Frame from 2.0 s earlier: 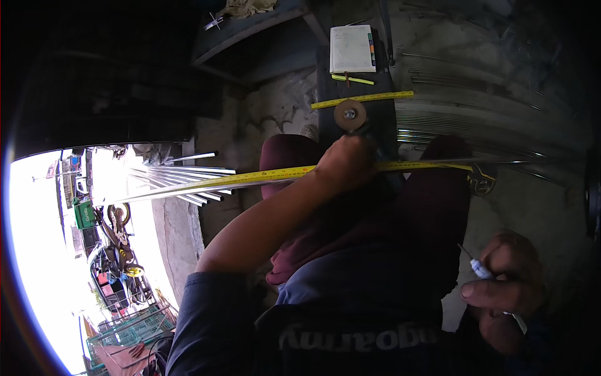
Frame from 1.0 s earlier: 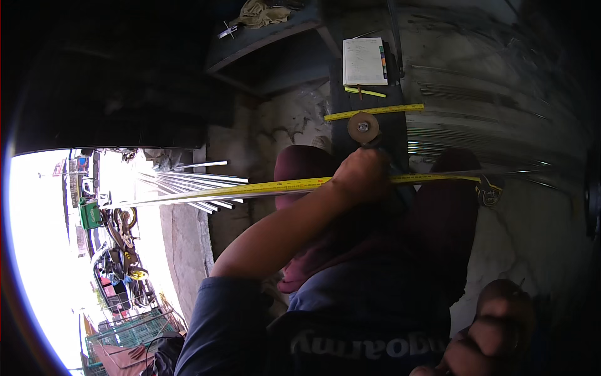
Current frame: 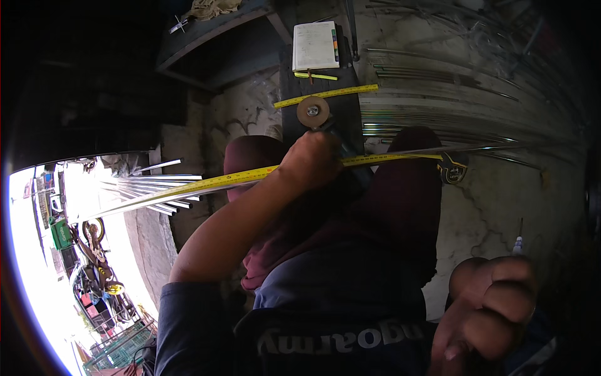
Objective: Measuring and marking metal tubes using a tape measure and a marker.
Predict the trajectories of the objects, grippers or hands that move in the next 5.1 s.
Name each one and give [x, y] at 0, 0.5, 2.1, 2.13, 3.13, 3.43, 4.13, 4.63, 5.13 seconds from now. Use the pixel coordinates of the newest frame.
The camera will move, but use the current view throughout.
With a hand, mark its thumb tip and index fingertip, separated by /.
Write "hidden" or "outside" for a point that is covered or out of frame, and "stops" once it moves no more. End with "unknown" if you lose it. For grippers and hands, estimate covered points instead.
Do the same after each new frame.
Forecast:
yellow tape measure: [265, 172] [262, 174] [355, 160] [355, 160] [354, 161] [353, 162] [353, 162] [338, 164] [338, 165]
long shiny metal tube: [258, 181] [351, 167] [358, 167] [358, 167] [358, 167] [356, 168] [357, 170] [348, 171] [348, 171]
white marker pen: [517, 251] [521, 214] [481, 133] [481, 132] [397, 136] [380, 138] [386, 138] stops
left hand: [337, 163]/[333, 155] [338, 166]/[332, 156] [334, 165]/[327, 157] [334, 165]/[327, 157] [338, 167]/[329, 158] [339, 168]/[331, 159] [335, 172]/[325, 160] [303, 176]/[293, 164] [305, 176]/[300, 165]
right hand: [441, 352]/[452, 351] [434, 360]/[485, 306] [522, 116]/[494, 118] [521, 116]/[494, 117] [380, 157]/[388, 140] [373, 162]/[377, 147] [380, 160]/[385, 148] stops

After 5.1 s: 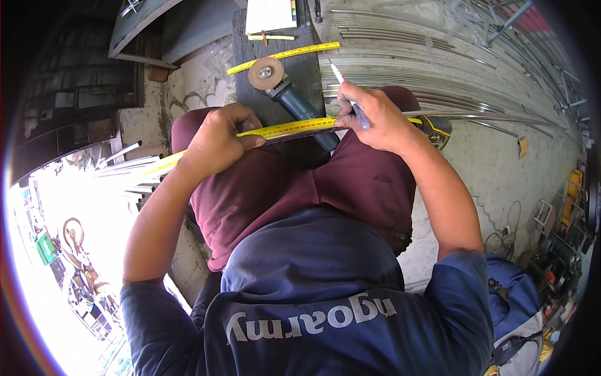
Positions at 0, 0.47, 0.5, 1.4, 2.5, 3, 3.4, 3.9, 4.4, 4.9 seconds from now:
yellow tape measure: [293, 127] [310, 124] [310, 125] [313, 125] [314, 126] [314, 127] [322, 127] [324, 126] [323, 127] [319, 127]
long shiny metal tube: [304, 133] [314, 132] [313, 132] [317, 132] [316, 135] [318, 134] [325, 135] [327, 135] [326, 135] [321, 136]
white marker pen: [349, 96] [351, 95] [352, 94] [371, 95] [371, 165] [368, 153] [376, 131] [379, 131] [422, 148] [376, 165]
left hand: [258, 142]/[252, 131] [289, 130]/[280, 122] [291, 129]/[284, 120] [291, 131]/[280, 120] [293, 131]/[283, 124] [294, 131]/[285, 122] [298, 132]/[290, 123] stops
right hand: [344, 118]/[348, 105] [343, 120]/[349, 105] [343, 120]/[349, 105] [355, 122]/[365, 104] [335, 145]/[343, 140] [344, 126]/[348, 118] [365, 125]/[376, 114] [366, 125]/[378, 113] [392, 129]/[372, 124] [341, 143]/[349, 138]

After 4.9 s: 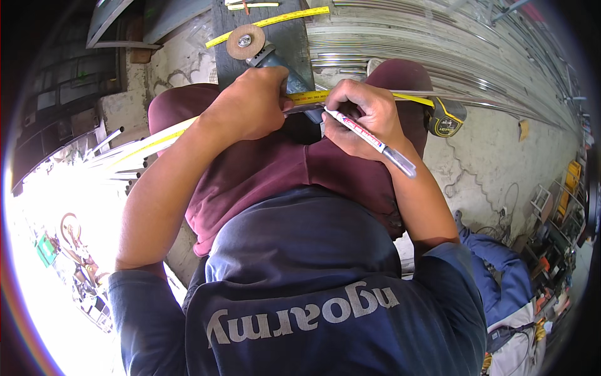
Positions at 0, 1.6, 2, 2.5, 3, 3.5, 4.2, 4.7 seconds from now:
white marker pen: [370, 140] [358, 146] [359, 147] [364, 152] [367, 166] [350, 125] stops
right hand: [329, 114]/[338, 109] [323, 118]/[341, 117] [324, 119]/[342, 118] [327, 124]/[347, 123] [335, 131]/[345, 131] [337, 105]/[356, 100] [336, 106]/[355, 100] [344, 99]/[350, 97]

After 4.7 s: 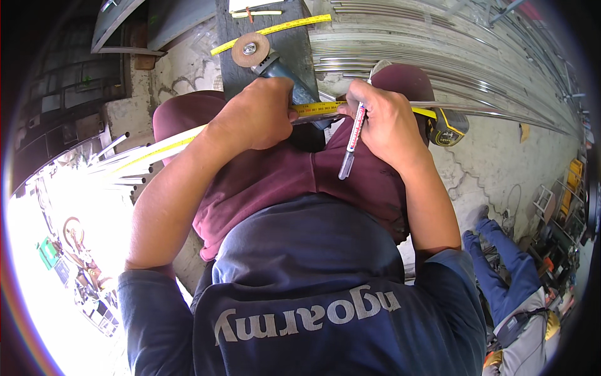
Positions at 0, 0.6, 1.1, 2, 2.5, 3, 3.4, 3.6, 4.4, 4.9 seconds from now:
left hand: [287, 112]/[280, 104] [287, 112]/[279, 103] [289, 113]/[278, 106] [291, 113]/[281, 105] [297, 115]/[292, 106] stops

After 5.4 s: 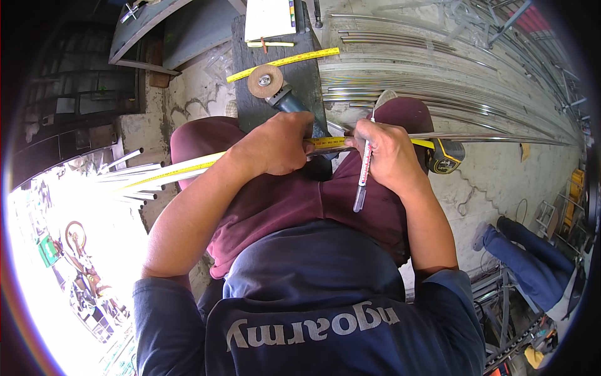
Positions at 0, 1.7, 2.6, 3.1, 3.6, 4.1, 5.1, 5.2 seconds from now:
left hand: [308, 148]/[304, 138] [305, 147]/[303, 136] [302, 149]/[292, 141] [302, 149]/[290, 141] [307, 149]/[296, 140] stops

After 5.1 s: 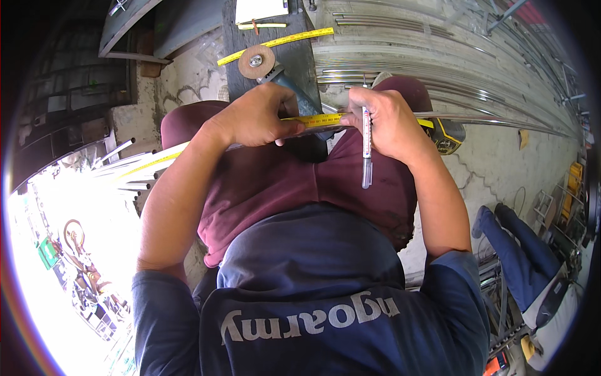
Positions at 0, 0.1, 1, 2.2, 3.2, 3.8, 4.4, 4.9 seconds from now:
yellow tape measure: [317, 120] [318, 120] [319, 122] [320, 121] [321, 122] [320, 121] [322, 121] [294, 92]
white marker pen: [366, 136] [366, 137] [443, 143] [437, 148] [393, 134] [393, 132] [396, 135] [455, 136]
left hand: [302, 128]/[288, 124] [302, 129]/[288, 125] [302, 129]/[288, 127] [303, 129]/[289, 127] [303, 128]/[289, 128] [304, 131]/[288, 126] [303, 128]/[288, 129] [261, 96]/[242, 75]
right hand: [346, 120]/[359, 110] [345, 120]/[359, 110] [424, 133]/[459, 129] [429, 130]/[449, 114] [371, 120]/[392, 108] [373, 117]/[393, 106] [379, 121]/[403, 111] [439, 132]/[475, 120]

